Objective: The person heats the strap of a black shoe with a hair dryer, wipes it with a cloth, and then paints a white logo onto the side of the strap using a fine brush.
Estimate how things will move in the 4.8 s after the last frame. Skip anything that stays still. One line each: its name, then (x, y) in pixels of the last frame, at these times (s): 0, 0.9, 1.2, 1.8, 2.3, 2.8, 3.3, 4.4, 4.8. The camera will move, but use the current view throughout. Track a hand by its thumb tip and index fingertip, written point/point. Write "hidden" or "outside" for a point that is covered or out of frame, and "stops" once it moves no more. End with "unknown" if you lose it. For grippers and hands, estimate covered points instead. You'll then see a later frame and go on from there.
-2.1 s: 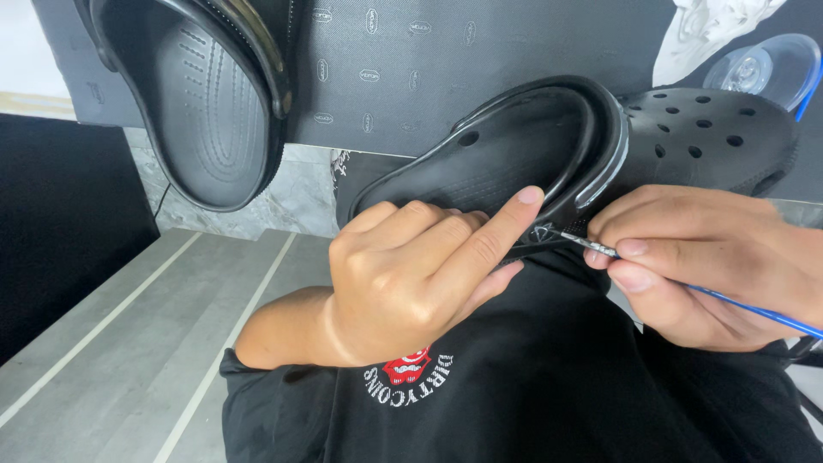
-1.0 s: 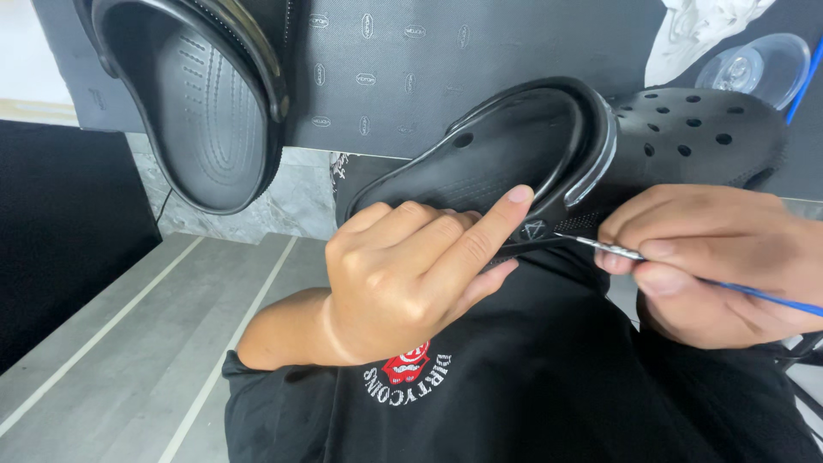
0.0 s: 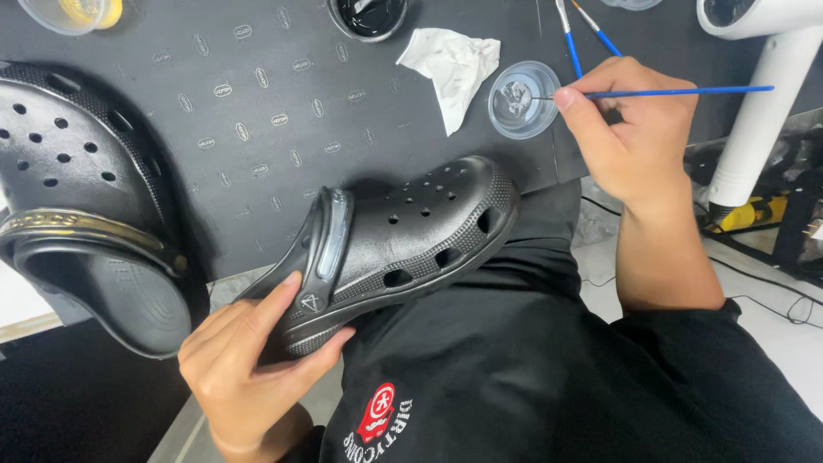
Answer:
black clog with white-painted strap: (373, 251) (388, 250) (384, 248) (357, 264) (351, 254) (347, 248) stops
fine blue-handled paintbrush: (653, 93) (630, 104) (625, 106) (491, 315) (456, 321) (454, 319) (454, 319) (461, 316) (464, 315)
left hand: (346, 328)/(291, 275) (357, 323)/(309, 266) (353, 322)/(306, 265) (360, 350)/(311, 294) (353, 340)/(311, 287) (349, 335)/(309, 280) stops
right hand: (563, 92)/(576, 99) (551, 101)/(558, 107) (549, 101)/(561, 109) (446, 312)/(437, 293) (399, 308)/(392, 294) (398, 312)/(391, 294) (396, 314)/(392, 293) (408, 309)/(402, 289) (408, 306)/(406, 287)

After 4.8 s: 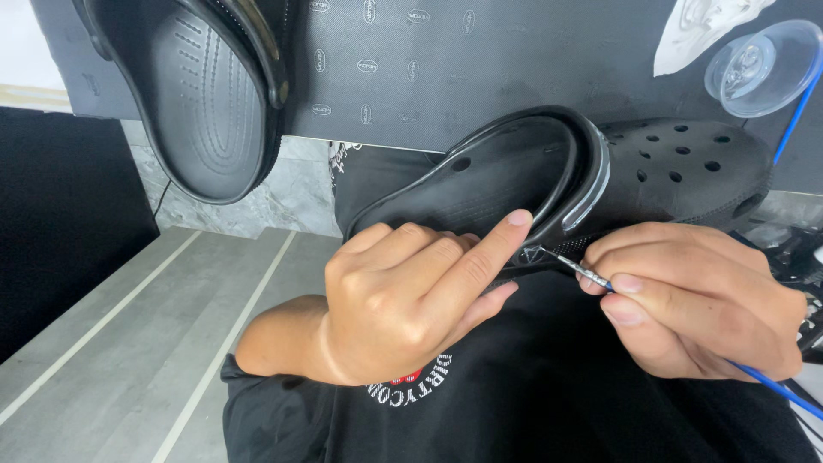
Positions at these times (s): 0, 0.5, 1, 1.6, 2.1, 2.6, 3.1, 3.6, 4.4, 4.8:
black clog with white-painted strap: (577, 192) (578, 192) (580, 191) (582, 191) (582, 190) (577, 199) (571, 226) (570, 239) (581, 198) (587, 194)
fine blue-handled paintbrush: (705, 345) (706, 346) (698, 349) (700, 350) (697, 351) (699, 363) (736, 351) (756, 389) (718, 370) (710, 369)
left hand: (502, 285)/(520, 213) (504, 283)/(524, 213) (508, 281)/(523, 211) (508, 282)/(528, 215) (509, 279)/(528, 213) (492, 296)/(513, 230) (504, 317)/(514, 241) (500, 324)/(523, 252) (505, 291)/(527, 217) (506, 289)/(533, 214)
right hand: (596, 293)/(627, 276) (599, 296)/(625, 280) (592, 302)/(613, 283) (591, 307)/(607, 281) (589, 309)/(605, 283) (589, 302)/(612, 293) (598, 286)/(615, 292) (628, 312)/(636, 314) (587, 296)/(607, 282) (583, 305)/(605, 284)

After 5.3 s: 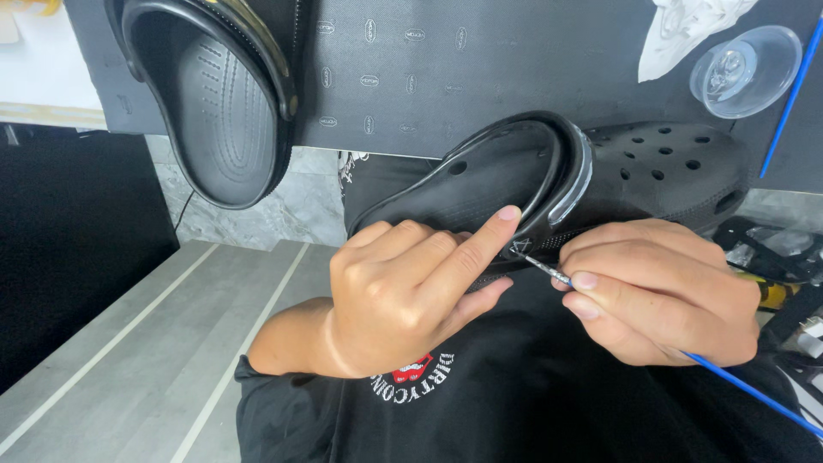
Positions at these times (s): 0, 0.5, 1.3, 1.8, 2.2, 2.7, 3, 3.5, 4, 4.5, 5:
fine blue-handled paintbrush: (676, 347) (680, 345) (686, 341) (684, 326) (677, 329) (679, 327) (682, 329) (682, 326) (681, 328) (674, 333) (676, 340)
right hand: (563, 298)/(582, 273) (565, 289)/(586, 269) (582, 290)/(600, 271) (580, 294)/(593, 271) (569, 294)/(589, 266) (578, 286)/(597, 265) (585, 284)/(602, 262) (585, 281)/(604, 261) (587, 285)/(600, 260) (575, 294)/(593, 265) (572, 294)/(594, 273)

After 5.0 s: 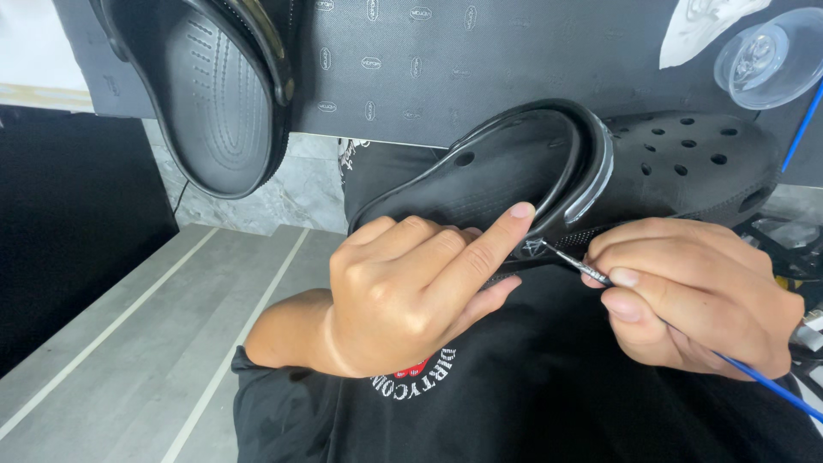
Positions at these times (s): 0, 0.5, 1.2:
fine blue-handled paintbrush: (705, 345) (695, 352) (703, 376)
right hand: (592, 292)/(617, 271) (587, 299)/(611, 275) (601, 314)/(630, 291)

